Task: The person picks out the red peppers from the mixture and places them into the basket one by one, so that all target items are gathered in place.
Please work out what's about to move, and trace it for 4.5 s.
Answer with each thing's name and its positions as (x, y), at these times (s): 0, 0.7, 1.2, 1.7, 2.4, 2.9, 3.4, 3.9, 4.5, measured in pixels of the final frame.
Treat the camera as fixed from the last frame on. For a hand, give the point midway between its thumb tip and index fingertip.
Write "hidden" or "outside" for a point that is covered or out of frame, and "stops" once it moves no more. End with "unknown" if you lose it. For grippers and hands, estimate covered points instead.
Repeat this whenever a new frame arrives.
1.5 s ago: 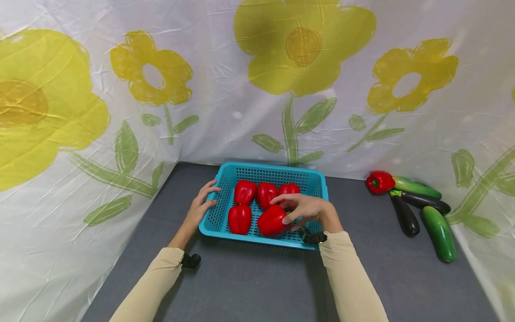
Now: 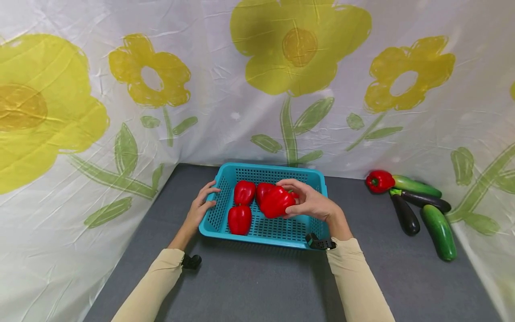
red bell pepper: (278, 202) (278, 204) (278, 206) (277, 204) (272, 210) (268, 215) (265, 217) (264, 221) (263, 223)
right hand: (275, 197) (279, 195) (275, 196) (271, 196) (267, 201) (264, 205) (261, 206) stops

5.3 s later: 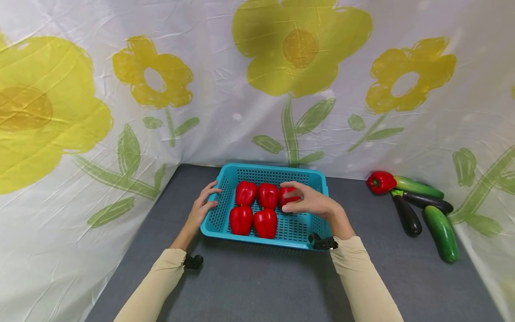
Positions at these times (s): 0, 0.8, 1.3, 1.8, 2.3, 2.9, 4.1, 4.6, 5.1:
right hand: (276, 196) (304, 187) (319, 196) (342, 205) (361, 205) (378, 187) (375, 179) stops

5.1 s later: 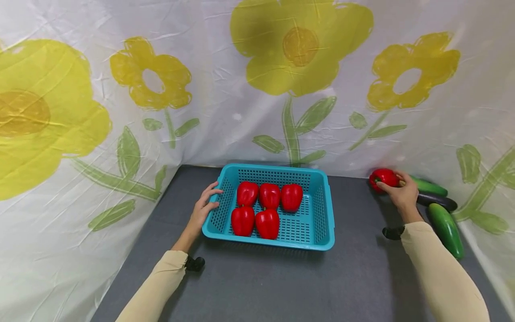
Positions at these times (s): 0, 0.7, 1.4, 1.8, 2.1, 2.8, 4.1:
red bell pepper: (384, 181) (382, 181) (376, 181) (369, 186) (368, 186) (362, 185) (351, 189)
right hand: (379, 176) (376, 176) (372, 177) (363, 180) (359, 180) (355, 179) (339, 187)

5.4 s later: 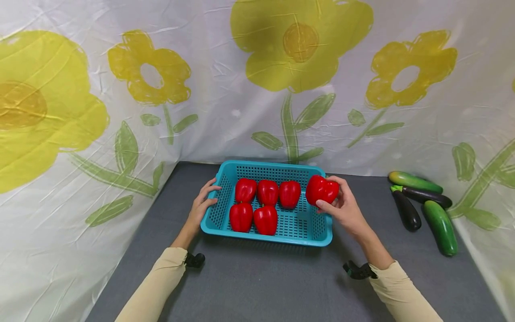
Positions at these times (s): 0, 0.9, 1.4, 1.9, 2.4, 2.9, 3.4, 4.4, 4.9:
red bell pepper: (322, 191) (303, 193) (301, 189) (292, 196) (287, 198) (287, 203) (289, 207) (292, 212) (289, 222)
right hand: (315, 191) (296, 193) (292, 185) (285, 190) (281, 191) (281, 195) (286, 199) (286, 204) (288, 205)

